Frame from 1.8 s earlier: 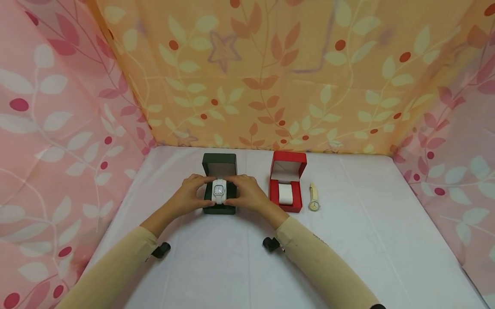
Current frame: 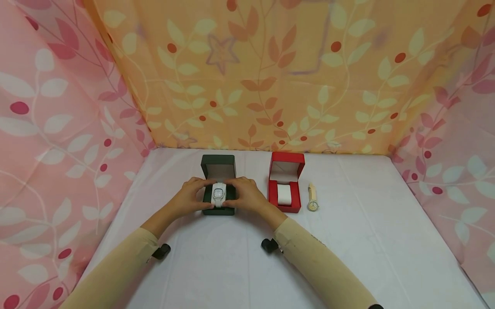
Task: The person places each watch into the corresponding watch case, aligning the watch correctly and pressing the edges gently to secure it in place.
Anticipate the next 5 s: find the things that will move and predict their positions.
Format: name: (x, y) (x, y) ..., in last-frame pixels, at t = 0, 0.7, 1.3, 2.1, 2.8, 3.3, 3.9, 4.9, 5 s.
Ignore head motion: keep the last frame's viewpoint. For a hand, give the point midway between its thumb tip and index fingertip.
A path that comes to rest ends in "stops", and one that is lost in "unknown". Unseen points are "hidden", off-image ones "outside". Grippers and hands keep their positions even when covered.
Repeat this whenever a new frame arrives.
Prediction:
left hand: (213, 195) (213, 196) (213, 197) (213, 197) (213, 197) (206, 193) (199, 185) (197, 166) (198, 165)
right hand: (221, 194) (222, 195) (221, 197) (221, 197) (222, 196) (227, 189) (234, 182) (238, 165) (238, 165)

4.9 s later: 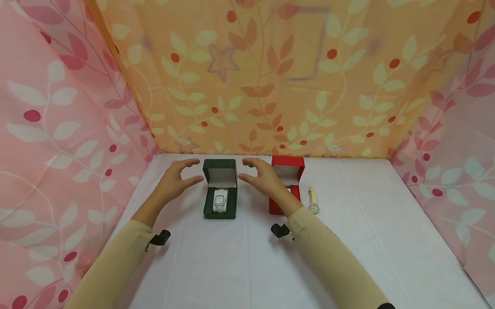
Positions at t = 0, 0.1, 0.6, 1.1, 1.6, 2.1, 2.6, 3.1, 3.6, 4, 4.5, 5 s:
left hand: (199, 170) (200, 168) (203, 165) (205, 165) (205, 164) (205, 166) (204, 169) (203, 171) (203, 173) (203, 176) (203, 180) (203, 182)
right hand: (239, 168) (239, 169) (233, 166) (231, 165) (231, 165) (231, 166) (230, 168) (230, 170) (230, 173) (231, 176) (230, 179) (230, 182)

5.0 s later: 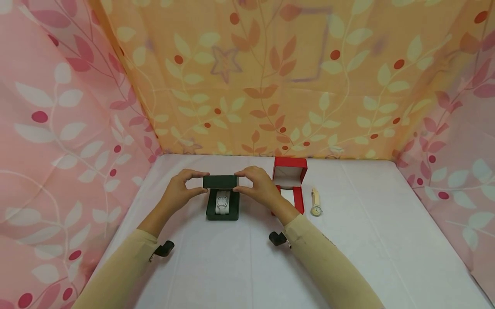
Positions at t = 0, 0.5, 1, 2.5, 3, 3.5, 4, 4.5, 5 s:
left hand: (205, 182) (205, 186) (205, 190) (205, 200) (205, 200) (206, 202) stops
right hand: (232, 183) (232, 187) (233, 190) (232, 199) stops

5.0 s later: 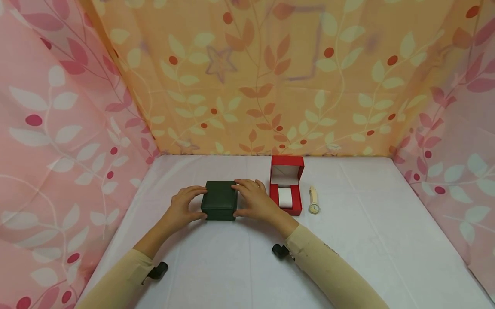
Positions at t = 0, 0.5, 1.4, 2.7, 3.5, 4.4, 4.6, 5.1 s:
left hand: (205, 204) (209, 203) (232, 202) (273, 196) (283, 194) (283, 197) stops
right hand: (231, 201) (233, 199) (260, 195) (309, 194) (322, 187) (321, 189) (321, 192) (320, 203)

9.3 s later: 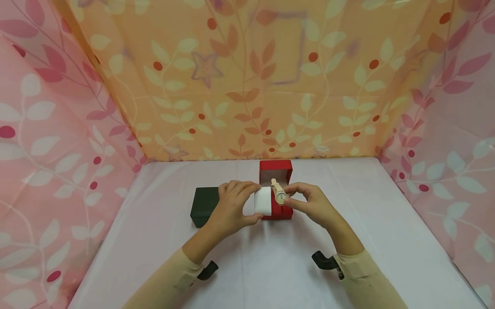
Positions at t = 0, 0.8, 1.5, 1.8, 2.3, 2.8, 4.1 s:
white watch cushion: (263, 201) (259, 202) (255, 195) (254, 193) stops
cream strap watch: (280, 196) (268, 197) (262, 189) stops
left hand: (260, 203) (257, 203) (252, 198) (250, 196) stops
right hand: (283, 198) (270, 198) (265, 197) (264, 199) (262, 200) stops

